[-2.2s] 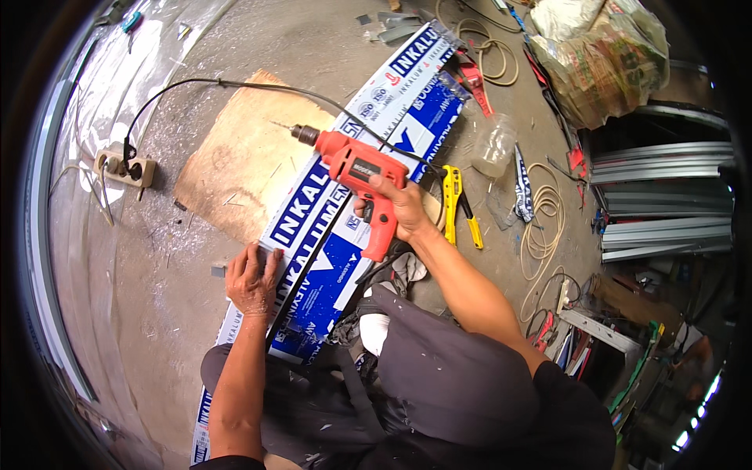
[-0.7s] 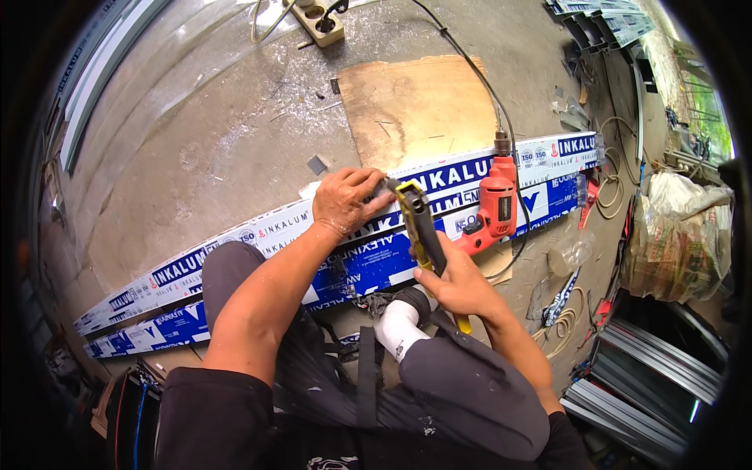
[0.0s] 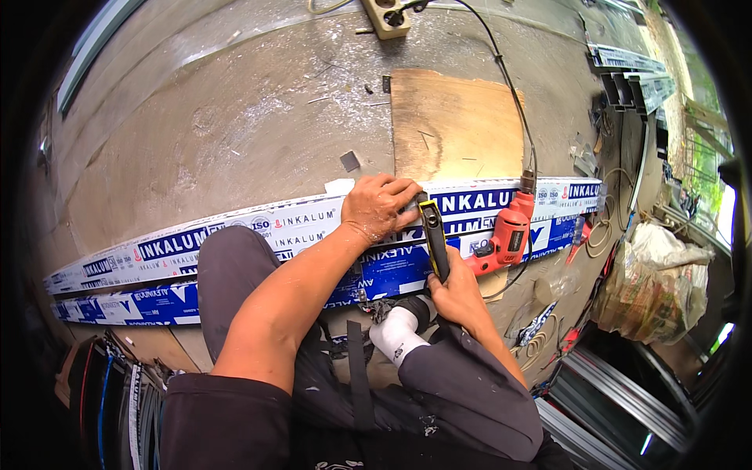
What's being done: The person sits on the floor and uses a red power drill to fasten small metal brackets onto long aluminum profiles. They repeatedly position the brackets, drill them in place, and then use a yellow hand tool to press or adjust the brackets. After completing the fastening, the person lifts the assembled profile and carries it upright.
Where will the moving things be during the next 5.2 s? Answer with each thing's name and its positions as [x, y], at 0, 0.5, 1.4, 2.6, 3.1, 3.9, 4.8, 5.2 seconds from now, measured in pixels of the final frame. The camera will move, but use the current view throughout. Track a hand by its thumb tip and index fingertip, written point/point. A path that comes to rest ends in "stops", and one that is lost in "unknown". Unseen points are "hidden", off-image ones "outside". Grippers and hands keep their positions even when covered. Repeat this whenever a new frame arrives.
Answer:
yellow hand riveter: [435, 239] [440, 237] [433, 229] [419, 226] [511, 277] [467, 321] stops
clear plastic jar: [552, 288] [552, 288] [552, 288] [552, 288] [552, 288] [560, 283] [523, 325] [529, 322]
left hand: [409, 214]/[416, 190] [418, 214]/[420, 191] [410, 212]/[419, 191] [398, 206]/[409, 186] [404, 203]/[398, 179] [384, 183]/[381, 157] [388, 186]/[386, 160] [391, 189]/[387, 164]
right hand: [432, 277]/[437, 250] [440, 275]/[447, 249] [417, 256]/[441, 247] [411, 270]/[432, 254] [485, 294]/[495, 280] [539, 274]/[548, 302] [504, 322]/[534, 330] [450, 316]/[465, 324]

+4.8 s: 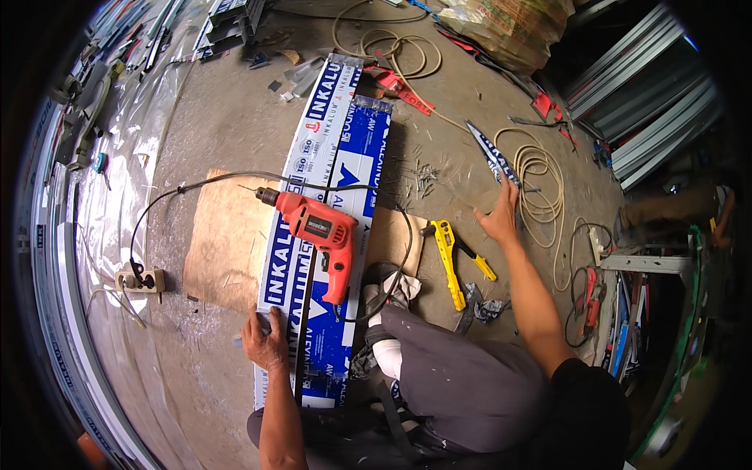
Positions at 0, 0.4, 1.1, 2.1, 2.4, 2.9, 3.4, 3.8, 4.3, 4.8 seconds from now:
yellow hand riveter: [450, 258] [453, 260] [381, 253] [370, 319] [373, 310] [382, 304] [379, 304] [400, 297] [434, 212] [428, 248]
single silver rivet: hidden hidden hidden [431, 194] [434, 200] [403, 249] [394, 256] [427, 239] hidden hidden
left hand: [273, 311]/[253, 306] [275, 311]/[255, 307] [327, 320]/[298, 297] [375, 371]/[359, 356] [379, 362]/[362, 343] [382, 360]/[367, 338] [382, 361]/[366, 337] [389, 362]/[372, 333] [287, 311]/[258, 313] [282, 308]/[263, 308]
right hand: [473, 209]/[498, 175] [443, 268]/[465, 249] [370, 265]/[370, 253] [431, 200]/[434, 192] [431, 203]/[430, 198] [405, 252]/[397, 242] [402, 268]/[391, 241] [394, 307]/[354, 278] [431, 238]/[428, 209] [419, 259]/[427, 227]

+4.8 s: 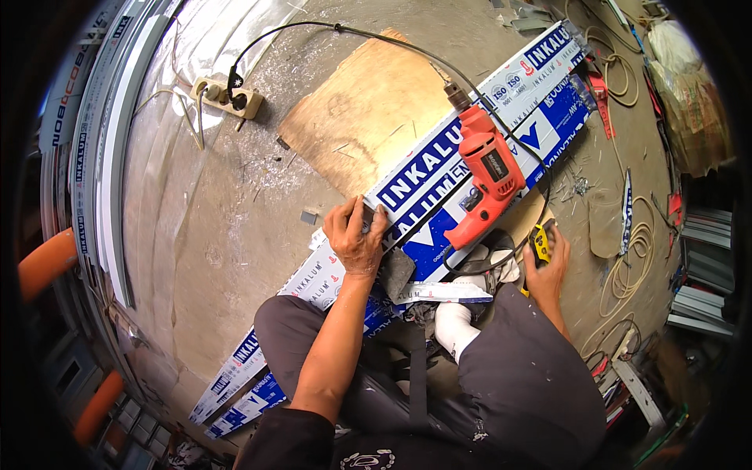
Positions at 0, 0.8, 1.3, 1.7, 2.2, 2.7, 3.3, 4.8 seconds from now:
red power drill: [490, 162] [507, 155] [490, 234] [431, 263] [399, 278] [372, 269] [385, 267] [389, 270]
right hand: [526, 250]/[550, 229] [534, 187]/[503, 173] [513, 289]/[526, 211] [460, 305]/[465, 236] [456, 303]/[431, 255] [407, 302]/[389, 270] [395, 308]/[388, 268] [398, 300]/[383, 265]

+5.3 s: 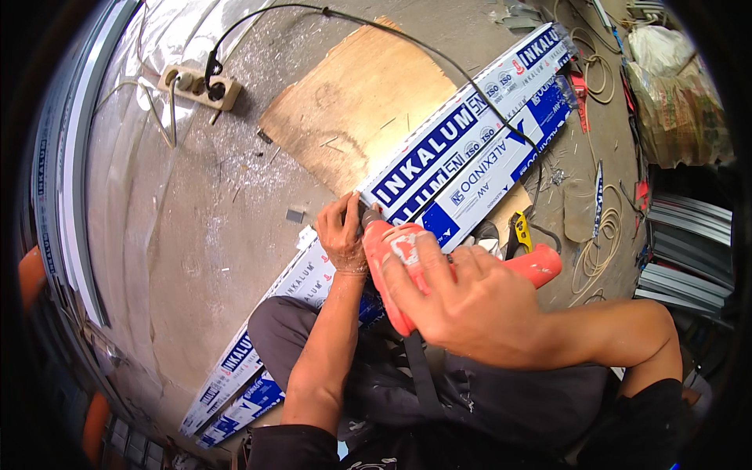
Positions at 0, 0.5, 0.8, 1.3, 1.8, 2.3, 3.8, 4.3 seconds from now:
red power drill: [403, 264] [439, 266] [521, 153] [505, 142] stops
yellow hand riveter: [521, 233] [521, 233] [521, 233] [521, 233] [539, 270] [449, 304] [380, 251] [358, 262]
left hand: [374, 207]/[357, 193] [372, 208]/[356, 192] [367, 206]/[352, 193] [355, 203]/[341, 189] [354, 215]/[348, 190] [363, 211]/[356, 193] [352, 216]/[352, 201] [354, 216]/[353, 200]
right hand: [426, 289]/[403, 254] [478, 302]/[465, 243] [528, 166]/[518, 157] [537, 210]/[563, 213] [521, 279]/[530, 258] [488, 277]/[478, 240] [425, 242]/[434, 222] [452, 251]/[422, 206]

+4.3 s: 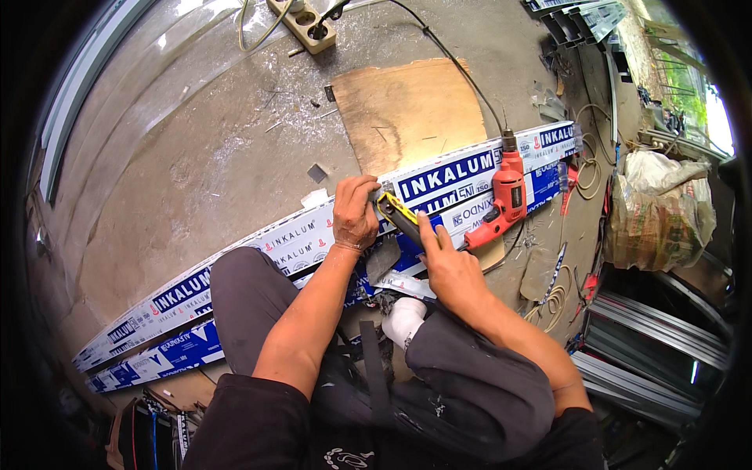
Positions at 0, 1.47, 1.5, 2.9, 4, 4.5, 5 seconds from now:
yellow hand riveter: [402, 219] [537, 272] [540, 272] [506, 284] [556, 288] [521, 272] [495, 280]
small gray metal bracket: [317, 173] [317, 173] [317, 173] [317, 173] [317, 173] [301, 167] [288, 162]
single silver rivet: hidden hidden hidden [504, 256] [529, 249] hidden hidden
left hand: [366, 200]/[375, 185] [448, 285]/[454, 259] [455, 286]/[460, 261] [429, 310]/[425, 276] [479, 322]/[480, 279] [356, 203]/[364, 182] [295, 161]/[298, 150]
right hand: [439, 262]/[430, 214] [485, 291]/[483, 278] [491, 284]/[490, 271] [513, 258]/[510, 253] [464, 283]/[471, 250] [501, 257]/[505, 262] [486, 272]/[507, 278]

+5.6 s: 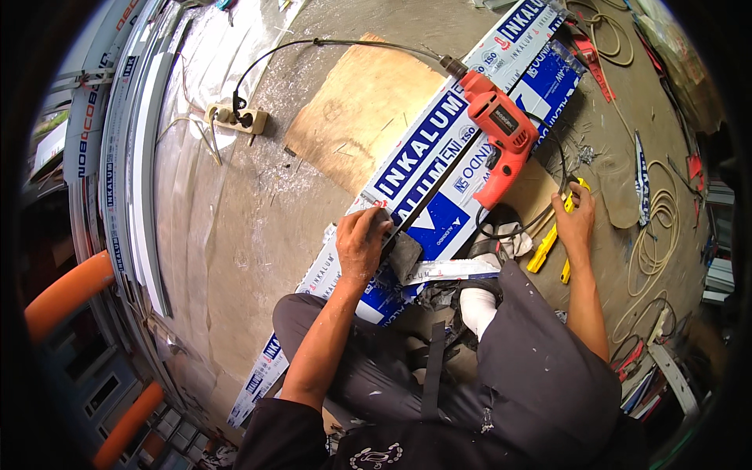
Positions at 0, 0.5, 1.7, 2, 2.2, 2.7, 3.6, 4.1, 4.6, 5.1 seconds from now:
red power drill: [502, 120] [502, 120] [506, 117] [532, 134] [575, 168] [451, 256] [409, 264] [391, 259] [395, 257] [397, 256]
yellow hand riveter: [558, 226] [559, 224] [533, 214] stops
small gray metal bracket: [382, 219] [387, 222] [387, 229] [390, 227] stops
left hand: [386, 224]/[375, 207] [396, 228]/[383, 213] [399, 229]/[386, 218] [399, 230]/[386, 220] [401, 230]/[390, 218] [404, 230]/[394, 218] [403, 232]/[394, 211] stops
right hand: [555, 196]/[572, 183] [545, 196]/[557, 183] [519, 119]/[506, 133] [567, 162]/[521, 157] [618, 223]/[558, 176] [484, 300]/[470, 229] [449, 289]/[424, 251] [418, 294]/[406, 262] stops

